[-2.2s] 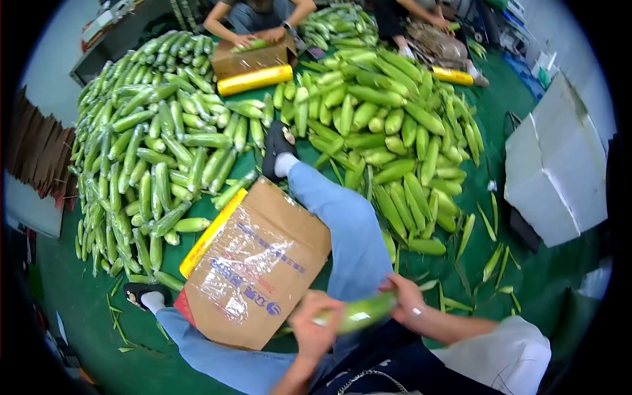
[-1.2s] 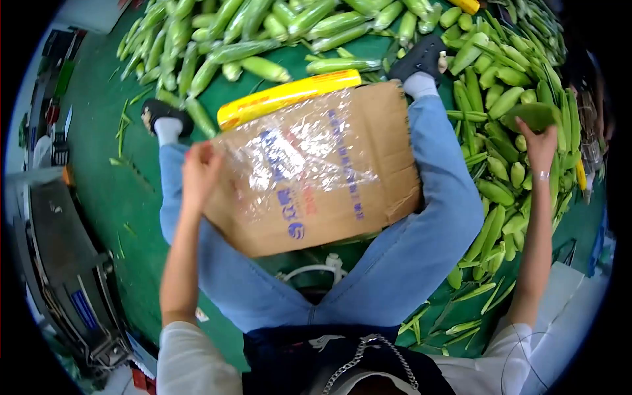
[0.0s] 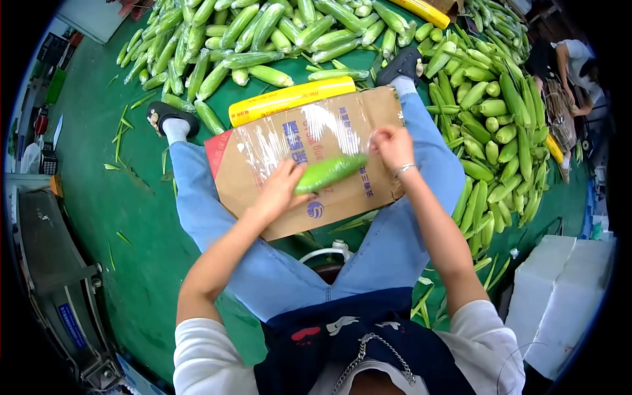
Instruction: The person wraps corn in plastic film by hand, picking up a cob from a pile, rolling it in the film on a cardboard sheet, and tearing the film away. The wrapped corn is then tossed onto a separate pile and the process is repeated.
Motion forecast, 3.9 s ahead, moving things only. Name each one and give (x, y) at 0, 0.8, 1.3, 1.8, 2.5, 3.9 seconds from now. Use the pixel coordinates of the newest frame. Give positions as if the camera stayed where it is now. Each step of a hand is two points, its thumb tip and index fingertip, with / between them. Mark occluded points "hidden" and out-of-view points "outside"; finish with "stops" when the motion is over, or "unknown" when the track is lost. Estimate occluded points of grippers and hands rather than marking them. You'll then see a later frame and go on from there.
green corn cob: (329, 173) (344, 222) (389, 297) (431, 167) hidden hidden
left hand: (308, 196)/(303, 166) (343, 217)/(343, 229) (383, 313)/(379, 286) (441, 182)/(437, 168) (237, 75)/(239, 79) (301, 180)/(286, 152)
right hand: (375, 144)/(372, 136) (311, 185)/(302, 162) (418, 274)/(410, 279) (449, 188)/(443, 180) (457, 291)/(464, 296) (349, 182)/(350, 168)

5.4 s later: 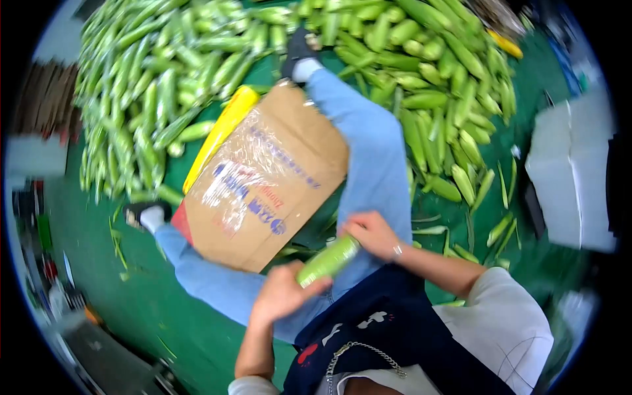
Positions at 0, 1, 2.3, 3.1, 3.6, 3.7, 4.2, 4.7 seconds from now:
green corn cob: (329, 260) (146, 121) hidden hidden hidden hidden hidden hidden
green corn cob: hidden (461, 178) (238, 176) (262, 208) (242, 184) (253, 187) (307, 270) (174, 179)
left hand: (327, 283)/(311, 281) (157, 119)/(158, 126) (245, 201)/(220, 182) (263, 227)/(242, 211) (242, 198)/(220, 182) (254, 199)/(235, 187) (307, 273)/(305, 276) (172, 172)/(185, 174)
right hand: (345, 229)/(347, 236) (464, 189)/(470, 172) (276, 180)/(268, 170) (268, 179)/(268, 170) (217, 185)/(222, 184) (226, 191)/(225, 187) (283, 216)/(284, 215) (228, 159)/(225, 156)

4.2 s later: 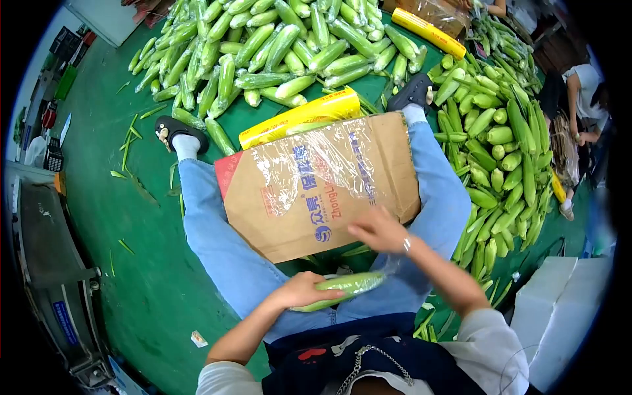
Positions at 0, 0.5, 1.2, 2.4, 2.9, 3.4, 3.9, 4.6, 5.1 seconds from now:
green corn cob: (341, 289) (262, 130) hidden hidden hidden hidden hidden hidden hidden
film-wrapped corn cob: (312, 126) (312, 126) (315, 133) hidden (260, 143) stops
printed cardboard box: (318, 186) (318, 186) (318, 186) (318, 186) (318, 186) (318, 186) (318, 186) (318, 186) (345, 204)
yellow roll of plastic film: (299, 118) (299, 118) (305, 119) (338, 131) (338, 131) (338, 131) (338, 131) (338, 131) (333, 138)
left hand: (343, 293)/(331, 293) (267, 123)/(274, 133) (293, 129)/(283, 111) (270, 121)/(263, 118) (196, 303)/(195, 310) (262, 321)/(266, 328) (287, 333)/(293, 338) (228, 203)/(214, 212) (261, 201)/(255, 211)
right hand: (350, 232)/(347, 231) (335, 151)/(331, 147) (336, 127)/(337, 126) (495, 167)/(497, 163) (393, 298)/(388, 297) (466, 228)/(467, 229) (487, 227)/(487, 227) (388, 105)/(395, 113) (382, 129)/(378, 134)

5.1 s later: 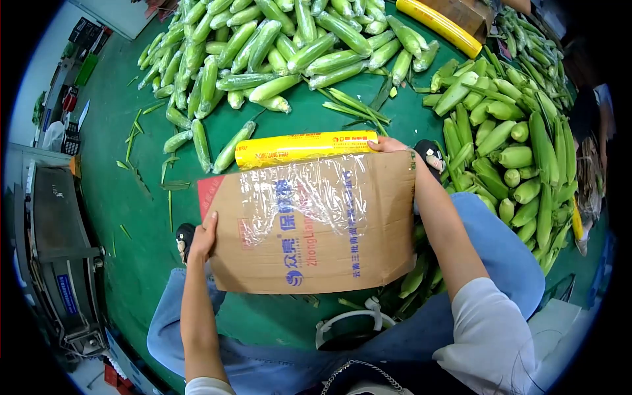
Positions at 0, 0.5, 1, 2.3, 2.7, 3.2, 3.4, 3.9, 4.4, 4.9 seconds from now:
green corn cob: hidden hidden hidden hidden (513, 344) (326, 264) (334, 257) (359, 289) (350, 255) (363, 361)
printed cardboard box: (311, 222) (339, 235) stops
yellow roll of plastic film: (306, 148) (322, 161) stops
left hand: (215, 214)/(217, 220) (240, 238)/(219, 233) (315, 272)/(313, 251) (289, 273)/(273, 271) (293, 281)/(273, 279) (260, 279)/(270, 279) (314, 256)/(309, 242) (336, 307)/(328, 285) (340, 269)/(327, 245) (360, 371)/(356, 368)
right hand: (368, 139)/(365, 143) (408, 131)/(414, 127) (457, 299)/(456, 294) (430, 303)/(436, 291) (488, 358)/(516, 334) (353, 269)/(330, 247) (350, 264)/(340, 234) (396, 274)/(397, 266) (324, 244)/(320, 235) (366, 321)/(365, 309)

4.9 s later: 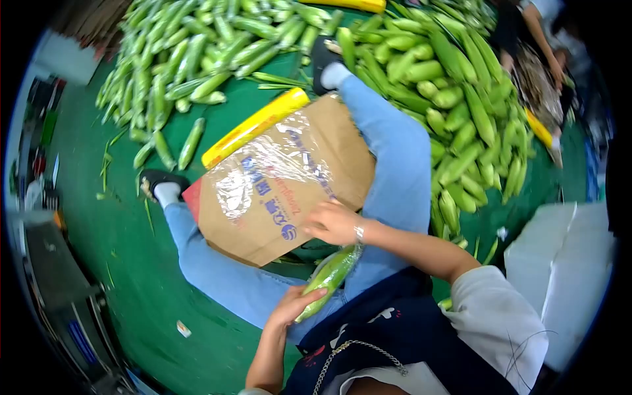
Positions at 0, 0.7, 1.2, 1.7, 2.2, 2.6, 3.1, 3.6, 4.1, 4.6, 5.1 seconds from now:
green corn cob: (328, 281) (298, 136) hidden hidden hidden hidden hidden hidden hidden hidden hidden
green corn cob: hidden hidden (464, 201) (235, 166) (261, 166) (287, 212) (289, 189) (320, 257) (251, 144) hidden hidden
left hand: (326, 290)/(326, 295) (302, 127)/(296, 131) (179, 87)/(180, 87) (230, 203)/(230, 208) (258, 179)/(240, 164) (284, 223)/(267, 203) (287, 199)/(269, 183) (322, 266)/(309, 268) (249, 135)/(252, 138) (197, 109)/(200, 108) (230, 196)/(220, 204)
right hand: (310, 231)/(307, 223) (432, 192)/(433, 180) (463, 218)/(472, 206) (259, 171)/(240, 153) (305, 182)/(302, 168) (305, 194)/(305, 183) (263, 183)/(258, 172) (337, 224)/(335, 229) (423, 218)/(415, 211) (414, 226)/(407, 228) (276, 150)/(259, 123)

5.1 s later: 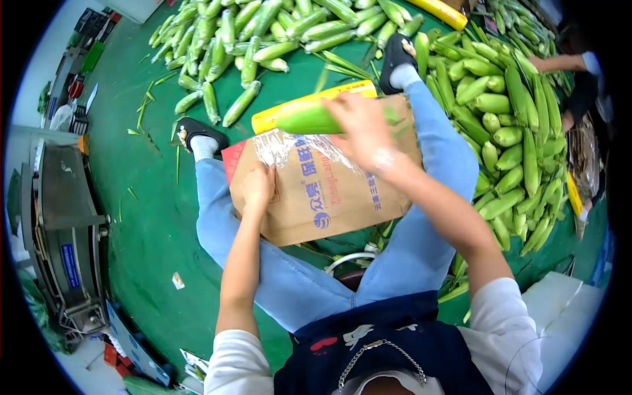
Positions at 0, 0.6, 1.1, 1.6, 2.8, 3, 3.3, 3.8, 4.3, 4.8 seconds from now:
green corn cob: (318, 120) (310, 140) (329, 203) (332, 205) (349, 284) (346, 263) (398, 273) (242, 31) hidden hidden
green corn cob: hidden hidden hidden hidden hidden hidden hidden hidden (507, 123) (303, 173)
strip of corn husk: hidden (347, 137) (375, 156) hidden hidden hidden hidden hidden hidden hidden
left hand: (272, 168)/(259, 173) (303, 159)/(288, 134) (319, 216)/(311, 194) (319, 223)/(311, 203) (344, 263)/(341, 285) (346, 271)/(334, 269) (414, 283)/(398, 248) (233, 44)/(237, 44) (268, 182)/(250, 182) (254, 176)/(263, 180)
right hand: (342, 138)/(333, 105) (327, 161)/(332, 143) (358, 189)/(357, 186) (425, 86)/(424, 64) (316, 200)/(311, 176) (363, 225)/(360, 230) (369, 213)/(355, 217) (503, 214)/(502, 197) (482, 155)/(494, 127) (319, 178)/(299, 156)

